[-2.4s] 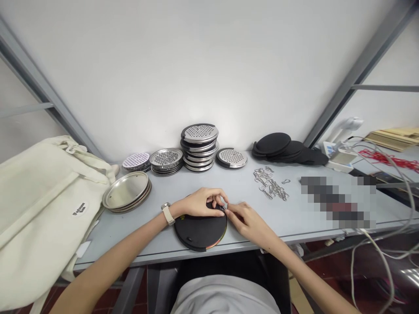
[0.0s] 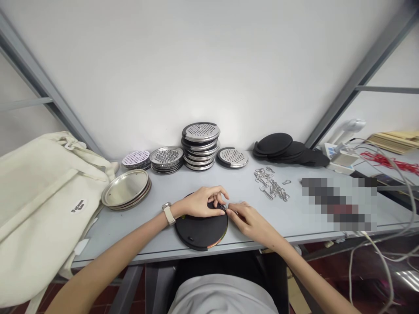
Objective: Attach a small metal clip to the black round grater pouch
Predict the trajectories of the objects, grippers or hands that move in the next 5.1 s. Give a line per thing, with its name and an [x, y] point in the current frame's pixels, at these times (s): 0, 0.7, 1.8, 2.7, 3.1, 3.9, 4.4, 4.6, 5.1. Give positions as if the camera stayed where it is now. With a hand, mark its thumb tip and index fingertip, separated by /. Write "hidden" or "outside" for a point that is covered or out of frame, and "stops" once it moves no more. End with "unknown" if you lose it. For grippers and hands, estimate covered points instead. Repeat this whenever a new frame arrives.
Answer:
right hand: [228, 210]/[231, 222] [227, 208]/[228, 220] [230, 209]/[236, 220] [228, 211]/[234, 223] [229, 210]/[233, 222] [230, 211]/[235, 222] [229, 212]/[238, 225] stops

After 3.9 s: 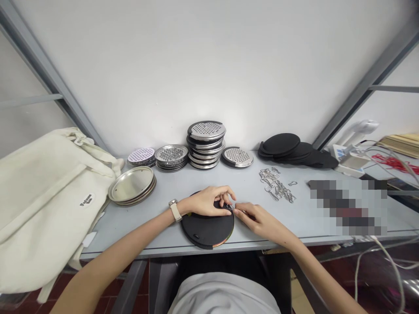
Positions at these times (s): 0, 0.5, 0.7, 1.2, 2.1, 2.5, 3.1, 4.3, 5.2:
left hand: [230, 215]/[237, 201] [229, 214]/[236, 201] [228, 214]/[236, 201] [229, 214]/[236, 200] [226, 209]/[230, 202] [226, 209]/[227, 203] [227, 209]/[227, 204] [227, 211]/[231, 201] [229, 212]/[235, 199]
right hand: [235, 211]/[240, 222] [234, 211]/[243, 225] [233, 212]/[243, 225] [233, 214]/[243, 226] [231, 203]/[236, 217] stops

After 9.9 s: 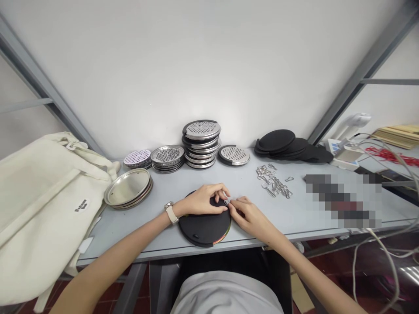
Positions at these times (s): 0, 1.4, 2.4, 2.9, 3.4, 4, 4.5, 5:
left hand: [225, 209]/[230, 198] [224, 210]/[229, 198] [224, 209]/[224, 204] [224, 205]/[225, 201] [221, 205]/[213, 204] [224, 209]/[227, 203] [225, 209]/[224, 207] [225, 209]/[224, 208]

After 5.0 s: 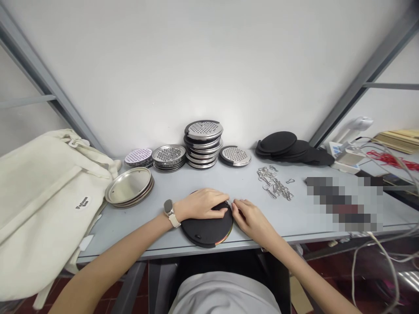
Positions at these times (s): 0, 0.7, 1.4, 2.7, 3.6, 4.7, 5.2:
left hand: [226, 209]/[225, 209] [225, 209]/[235, 195] [226, 208]/[225, 207] [229, 210]/[225, 203] stops

